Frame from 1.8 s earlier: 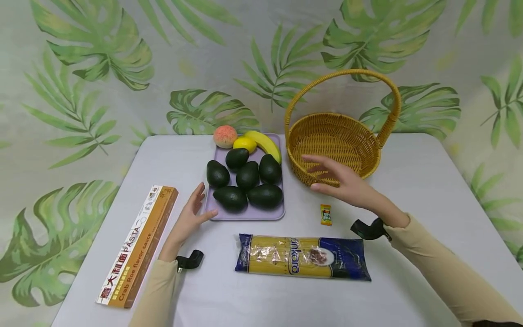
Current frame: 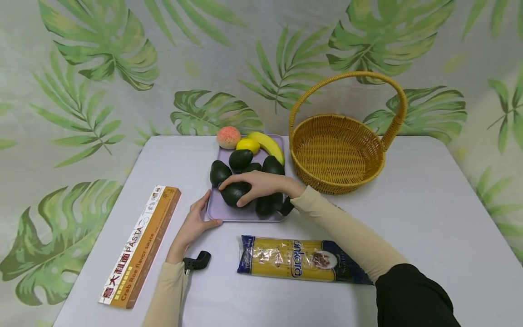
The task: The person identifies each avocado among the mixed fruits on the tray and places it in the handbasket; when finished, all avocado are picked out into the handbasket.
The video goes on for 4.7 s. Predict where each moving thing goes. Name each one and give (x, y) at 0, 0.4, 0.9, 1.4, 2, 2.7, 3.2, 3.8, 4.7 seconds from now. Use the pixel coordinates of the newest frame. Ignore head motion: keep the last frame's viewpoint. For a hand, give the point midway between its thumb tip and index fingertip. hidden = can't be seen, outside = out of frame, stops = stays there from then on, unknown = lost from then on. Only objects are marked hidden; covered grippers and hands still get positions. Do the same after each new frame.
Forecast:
dark green avocado: (236, 193) (270, 172) (332, 145) (330, 138) (319, 139) (312, 143) (349, 158) stops
right hand: (233, 195) (270, 168) (333, 141) (329, 133) (317, 134) (319, 134) (323, 138) (287, 186) (270, 203)

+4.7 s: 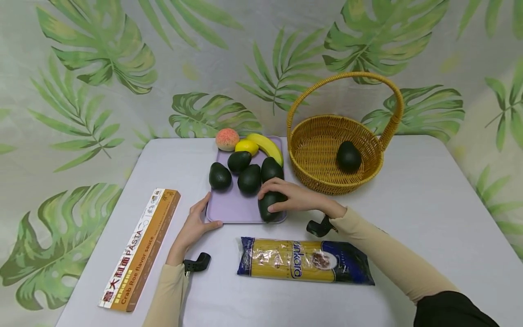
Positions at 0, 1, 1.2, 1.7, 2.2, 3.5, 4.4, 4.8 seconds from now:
dark green avocado: (272, 205) (333, 141) (330, 133) (323, 130) (321, 138) (327, 139) stops
right hand: (268, 204) (334, 136) (329, 127) (322, 125) (324, 132) (280, 165) (266, 174) (273, 174)

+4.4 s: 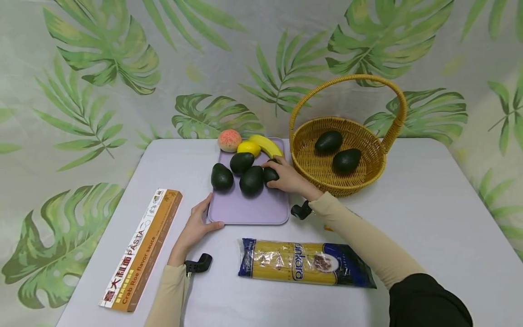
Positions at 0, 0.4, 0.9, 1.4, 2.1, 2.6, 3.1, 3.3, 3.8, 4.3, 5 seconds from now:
dark green avocado: (272, 174) (278, 177) (321, 155) (328, 147) (307, 152) stops
dark green avocado: (252, 181) (252, 181) (252, 181) (252, 181) (252, 181) (252, 181) (252, 181) (252, 181) (252, 181) (255, 186) (301, 164)
right hand: (268, 175) (275, 175) (319, 151) (324, 143) (307, 146) (319, 144) (309, 152) (289, 164) (258, 181) (254, 189) (299, 161)

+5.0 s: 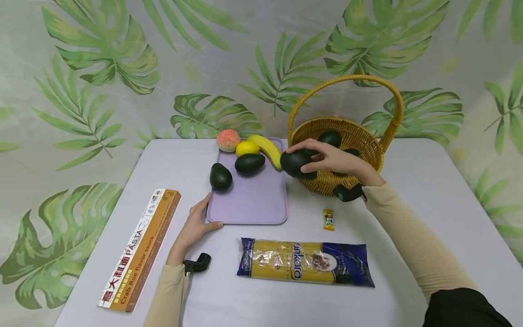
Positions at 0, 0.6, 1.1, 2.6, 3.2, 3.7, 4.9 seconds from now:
dark green avocado: (299, 163) (333, 157) (323, 166) (317, 170) stops
dark green avocado: (249, 164) (249, 164) (249, 164) (249, 164) (248, 164) (250, 165) (352, 161)
right hand: (298, 161) (332, 153) (320, 165) (258, 166) (247, 164) (249, 166) (358, 156)

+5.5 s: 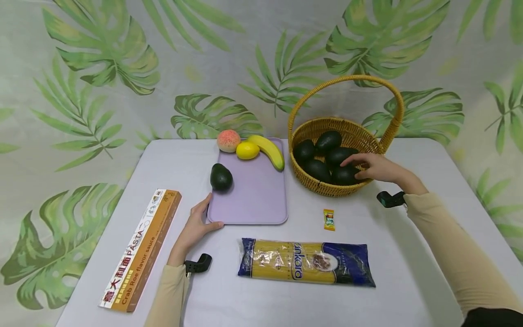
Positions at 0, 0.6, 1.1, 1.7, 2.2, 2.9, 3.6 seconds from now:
dark green avocado: (221, 178) (221, 178) (221, 178) (221, 178) (223, 177) (278, 164) (359, 132)
right hand: (350, 170) (319, 164) (268, 169) (224, 174) (219, 176) (280, 161) (355, 130)

